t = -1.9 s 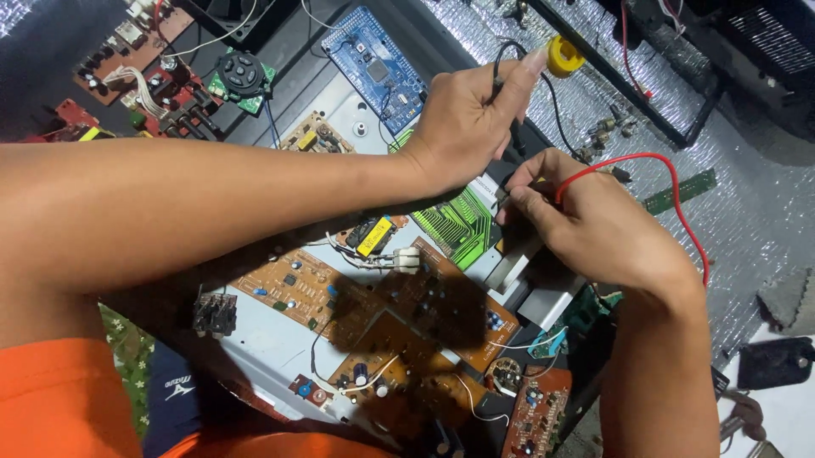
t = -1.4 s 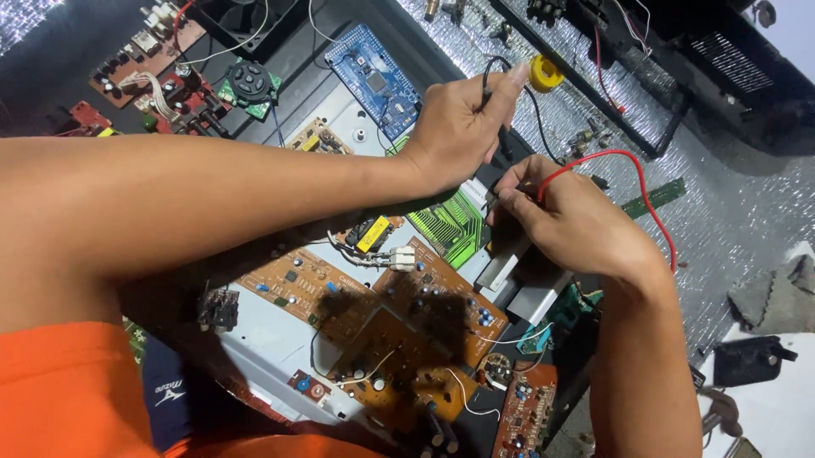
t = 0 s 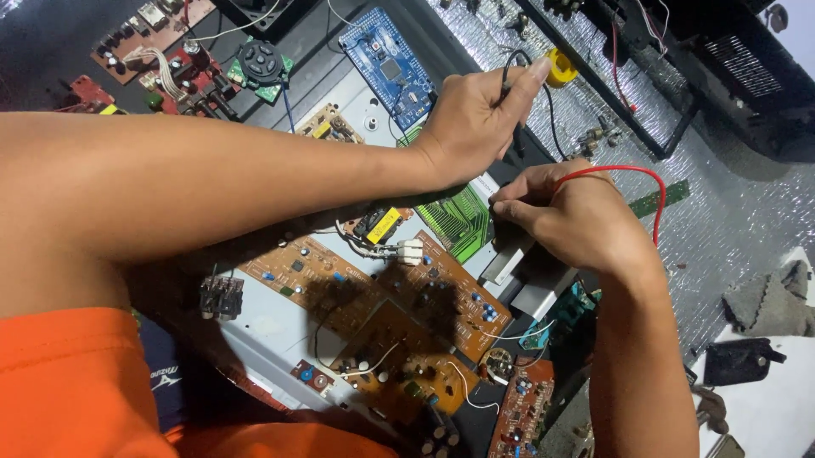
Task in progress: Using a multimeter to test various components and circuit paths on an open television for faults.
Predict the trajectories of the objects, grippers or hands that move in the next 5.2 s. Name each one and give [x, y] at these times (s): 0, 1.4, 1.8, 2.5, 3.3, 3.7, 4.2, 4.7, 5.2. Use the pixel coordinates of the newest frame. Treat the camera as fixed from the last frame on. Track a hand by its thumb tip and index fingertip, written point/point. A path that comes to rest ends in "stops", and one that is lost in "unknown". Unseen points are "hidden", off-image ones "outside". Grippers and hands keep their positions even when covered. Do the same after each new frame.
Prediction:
red multimeter probe: [555, 188] [556, 198] [579, 194] [555, 202] [547, 178] [529, 196] [519, 208] [531, 208] [541, 203]
left hand: [543, 77]/[516, 134] [542, 79]/[520, 131] [543, 78]/[521, 130] [546, 75]/[519, 131] [552, 68]/[520, 126] [553, 71]/[521, 125] [551, 68]/[528, 119] [548, 67]/[518, 120] [551, 66]/[522, 122]
right hand: [505, 209]/[502, 219] [508, 213]/[506, 208] [520, 196]/[518, 172] [497, 227]/[532, 204] [493, 221]/[537, 192] [472, 245]/[505, 204] [462, 255]/[505, 180] [470, 251]/[508, 205] [517, 215]/[508, 210]

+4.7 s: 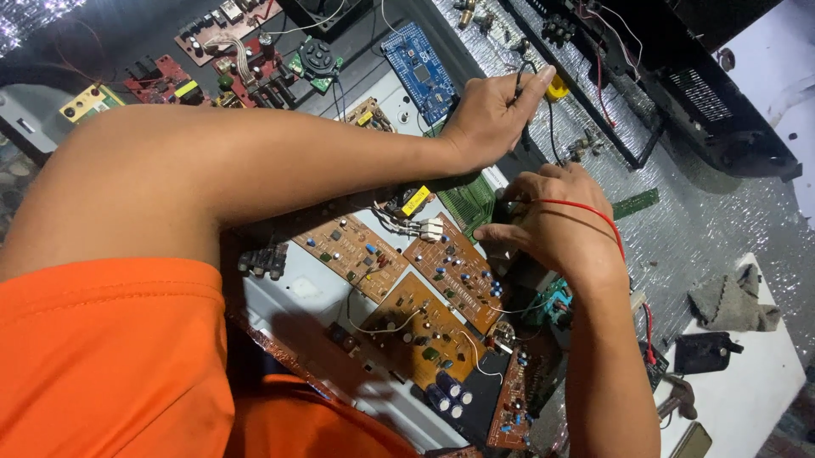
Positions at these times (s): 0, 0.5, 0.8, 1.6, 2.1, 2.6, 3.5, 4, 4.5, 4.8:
black multimeter probe: [522, 120] [523, 120] [524, 119] [519, 118] [518, 114] [517, 113] [513, 114] [512, 113] [519, 107] [521, 103]
red multimeter probe: [532, 202] [541, 197] [537, 198] [530, 201] [533, 199] [525, 203] [523, 198] [521, 195] [515, 199] [519, 202]
right hand: [481, 241]/[512, 202] [521, 208]/[513, 205] [518, 205]/[509, 205] [519, 205]/[506, 205] [520, 202]/[509, 204] [503, 220]/[509, 200] [469, 241]/[515, 201] [471, 237]/[507, 207] [470, 241]/[511, 194] [469, 242]/[511, 185]

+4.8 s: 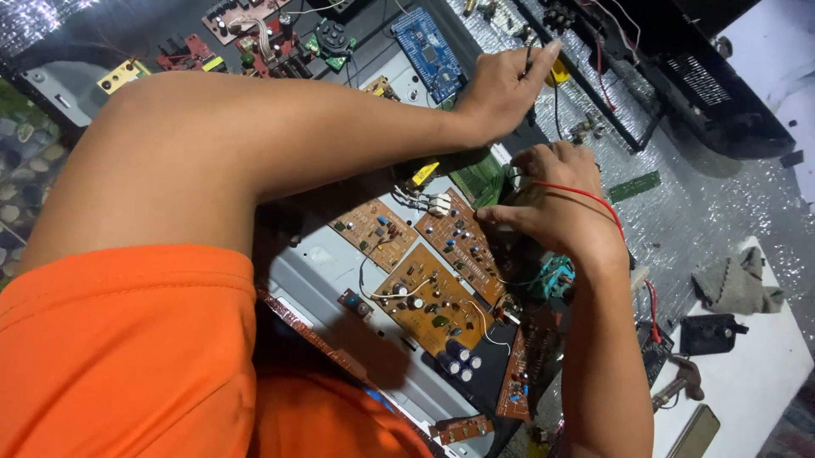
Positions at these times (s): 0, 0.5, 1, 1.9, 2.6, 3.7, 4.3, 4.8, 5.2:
black multimeter probe: [528, 87] [549, 83] [558, 76] [590, 93] [605, 121] [589, 144] [593, 139] [591, 137] [587, 136]
red multimeter probe: [527, 183] [584, 186] [700, 217] [671, 216] [645, 197] [626, 189] [630, 185] [621, 186] [610, 191]
left hand: [554, 53]/[530, 98] [574, 38]/[554, 88] [584, 26]/[565, 77] [627, 51]/[584, 106] [642, 84]/[598, 136] [623, 132]/[587, 161] [627, 128]/[591, 160] [625, 124]/[586, 161] [622, 124]/[587, 158]
right hand: [479, 222]/[519, 168] [537, 175]/[555, 159] [805, 197]/[754, 154] [673, 226]/[679, 214] [652, 197]/[639, 197] [631, 193]/[617, 191] [633, 188]/[620, 190] [627, 188]/[616, 190] [615, 194]/[607, 192]

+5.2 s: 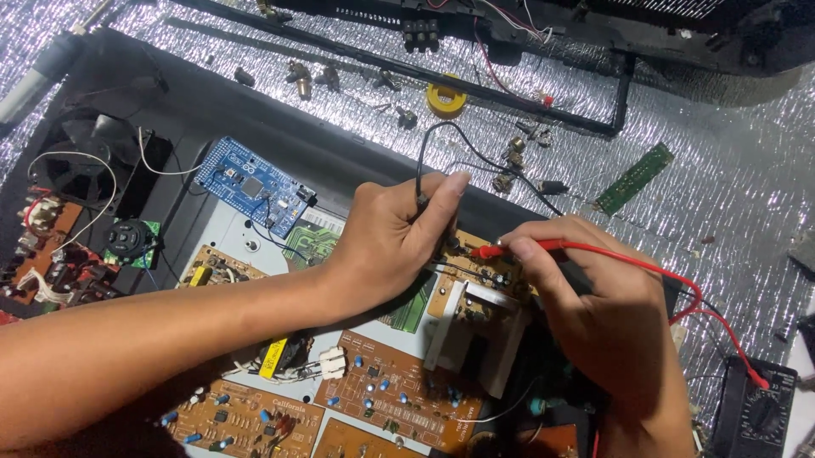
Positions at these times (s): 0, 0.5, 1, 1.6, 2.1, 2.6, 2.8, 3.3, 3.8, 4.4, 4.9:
left hand: [459, 188]/[454, 236] [459, 186]/[456, 228] [458, 187]/[461, 228] [464, 196]/[451, 254] [463, 196]/[454, 242] [462, 196]/[457, 242] [465, 195]/[459, 240] [466, 196]/[454, 242] [461, 197]/[474, 226] [460, 198]/[465, 237] [458, 201]/[462, 240]

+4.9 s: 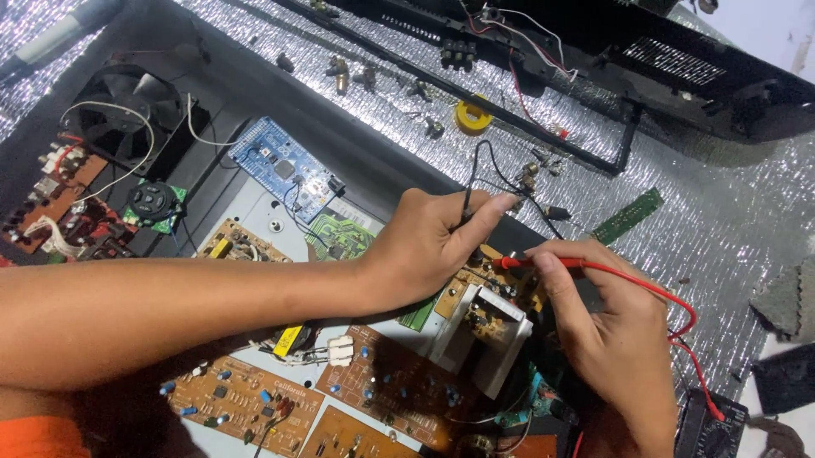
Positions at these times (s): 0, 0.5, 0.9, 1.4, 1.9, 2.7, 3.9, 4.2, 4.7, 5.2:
black multimeter probe: [470, 233] [471, 236] [474, 233] [476, 232] [476, 232] [479, 232] [487, 241] stops
red multimeter probe: [535, 262] [539, 262] [537, 261] [535, 263] [535, 263] [543, 261] [556, 260] stops
left hand: [502, 208]/[495, 246] [505, 212]/[509, 232] [506, 210]/[506, 237] [506, 208]/[502, 236] [508, 207]/[505, 236] [510, 210]/[499, 248] [533, 236]/[517, 256] [530, 233]/[512, 258] stops
right hand: [545, 265]/[535, 262] [547, 265]/[537, 262] [543, 261]/[536, 259] [540, 264]/[536, 263] [540, 265]/[532, 265] [545, 263]/[541, 260] [549, 271]/[567, 274] [545, 272]/[557, 285] [559, 267]/[554, 272] [556, 270]/[557, 280]

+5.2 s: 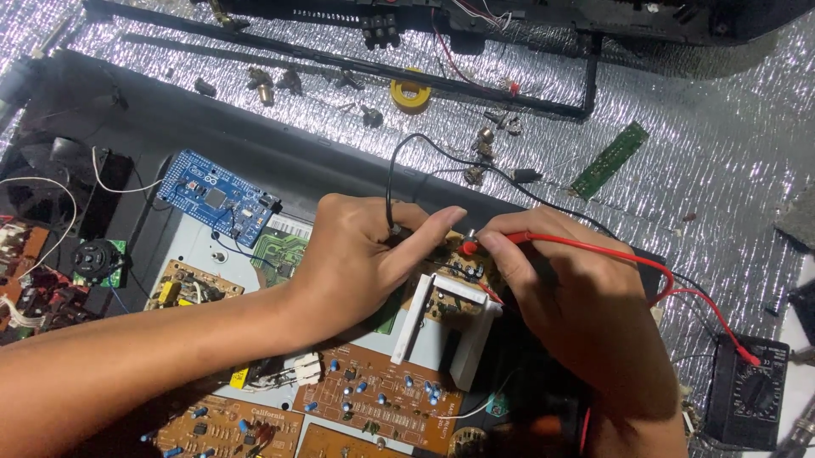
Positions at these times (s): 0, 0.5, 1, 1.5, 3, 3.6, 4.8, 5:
right hand: [493, 250]/[500, 260] [494, 248]/[497, 260] [496, 250]/[502, 255] [494, 239]/[496, 242] [492, 243]/[497, 245] [497, 265]/[497, 253] [483, 263]/[486, 260] [490, 265]/[485, 257]

